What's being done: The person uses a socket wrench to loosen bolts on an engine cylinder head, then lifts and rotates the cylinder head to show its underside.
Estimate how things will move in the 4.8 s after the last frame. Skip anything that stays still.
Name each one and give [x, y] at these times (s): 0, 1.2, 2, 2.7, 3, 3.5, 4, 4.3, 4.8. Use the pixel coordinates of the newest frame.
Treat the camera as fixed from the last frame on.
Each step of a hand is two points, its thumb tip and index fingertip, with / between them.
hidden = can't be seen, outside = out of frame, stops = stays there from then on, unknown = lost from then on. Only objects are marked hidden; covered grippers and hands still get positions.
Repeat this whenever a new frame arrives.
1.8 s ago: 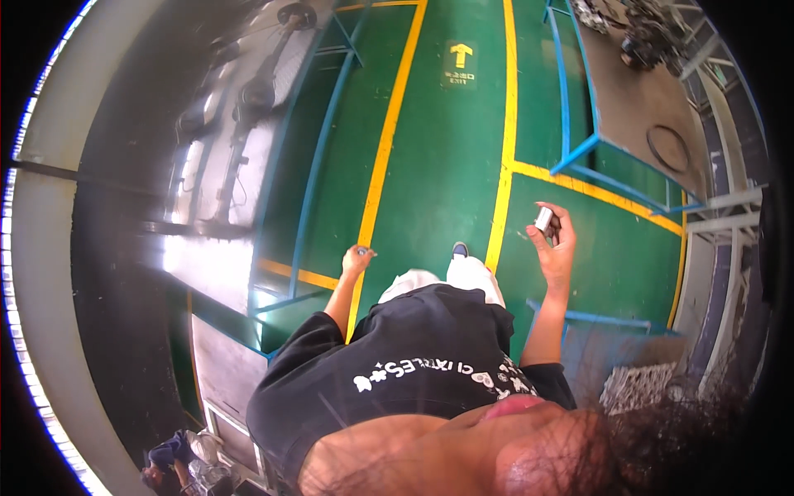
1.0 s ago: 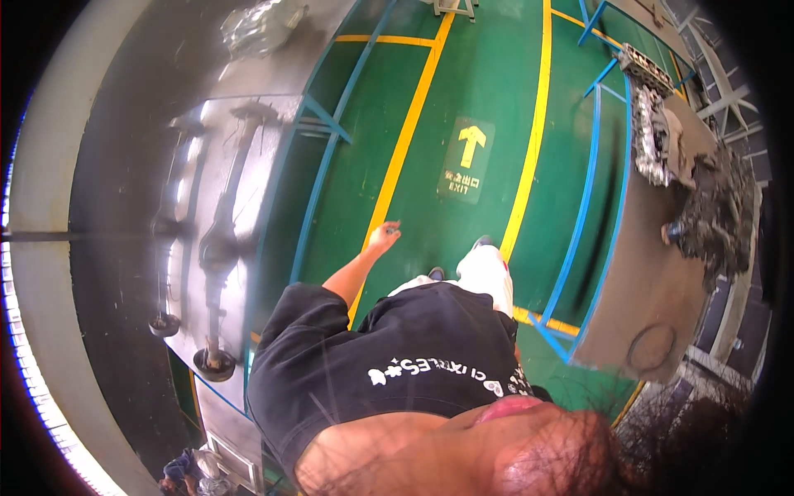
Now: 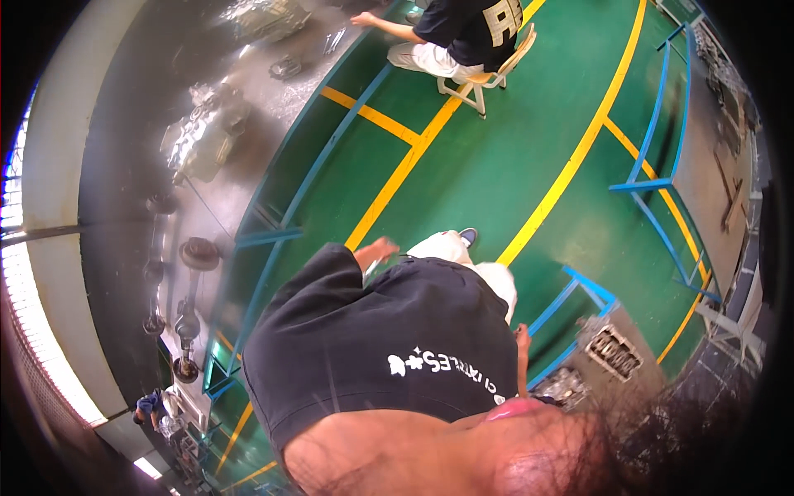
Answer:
left hand: [400, 251]/[391, 243] [521, 39]/[513, 47] outside outside outside outside outside outside outside
right hand: [521, 322]/[519, 329] [631, 57]/[634, 60] outside outside outside outside outside outside unknown

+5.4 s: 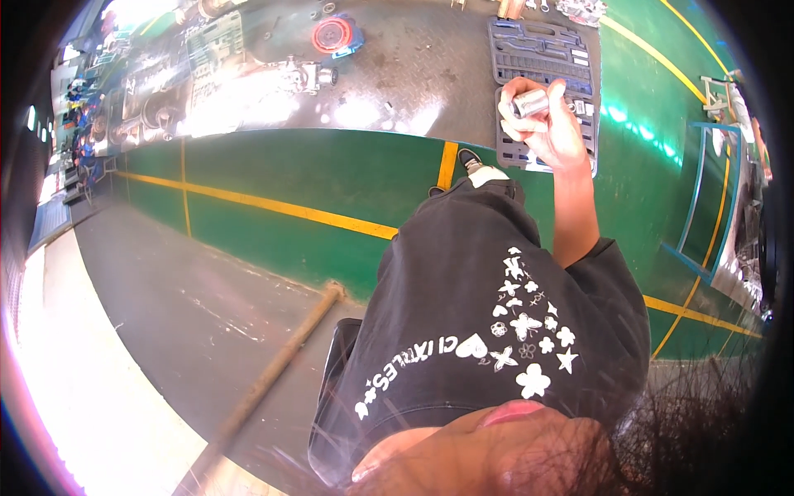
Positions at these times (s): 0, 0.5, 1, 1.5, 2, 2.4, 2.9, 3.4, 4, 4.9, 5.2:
ratchet wrench with extension bar: [362, 242] [339, 242] [401, 229] [639, 271] [701, 241] [741, 171] hidden hidden hidden hidden hidden
chrome socket: [530, 104] [456, 126] [496, 213] [683, 300] [721, 275] [759, 203] hidden hidden hidden hidden hidden
left hand: [396, 255]/[394, 257] [332, 236]/[334, 237] [382, 206]/[397, 210] [659, 256]/[657, 259] [712, 236]/[710, 239] [748, 170]/[746, 171] unknown
right hand: [557, 80]/[502, 91] [461, 118]/[437, 110] [492, 218]/[487, 203] [678, 296]/[683, 292] [723, 273]/[720, 270] [763, 204]/[759, 191] unknown

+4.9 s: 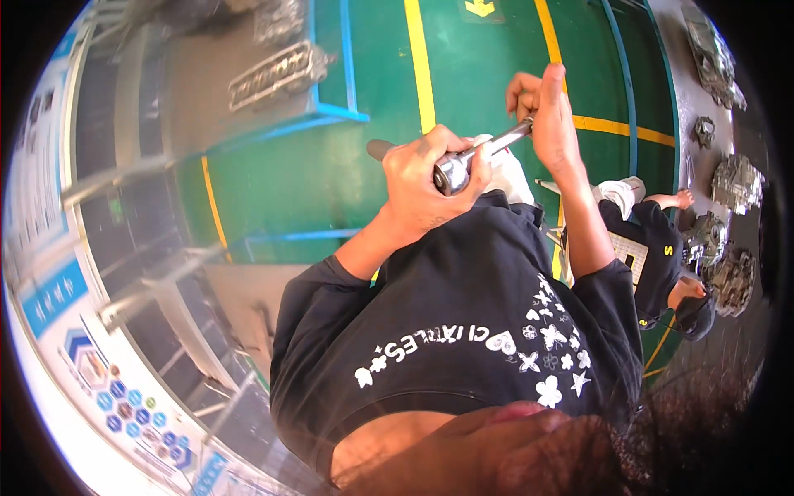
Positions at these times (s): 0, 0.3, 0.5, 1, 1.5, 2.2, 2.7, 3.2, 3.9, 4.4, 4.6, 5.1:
ratchet wrench with extension bar: [454, 170] outside outside hidden hidden hidden hidden hidden hidden hidden hidden hidden
left hand: [481, 145]/[459, 150] outside outside unknown
right hand: [562, 67]/[516, 112] outside outside unknown

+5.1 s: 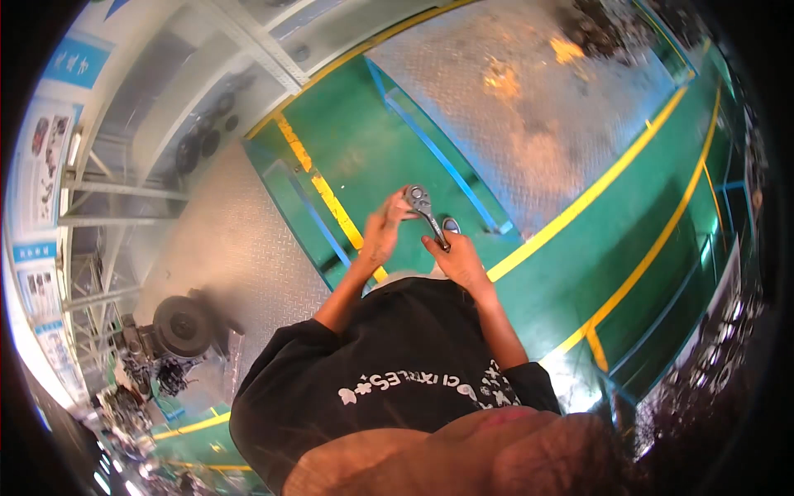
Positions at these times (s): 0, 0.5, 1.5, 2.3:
ratchet wrench with extension bar: [428, 216] [333, 103] outside outside
left hand: [398, 201]/[410, 194] [290, 111]/[319, 112] outside outside
right hand: [432, 232]/[444, 244] [340, 109]/[365, 111] outside outside

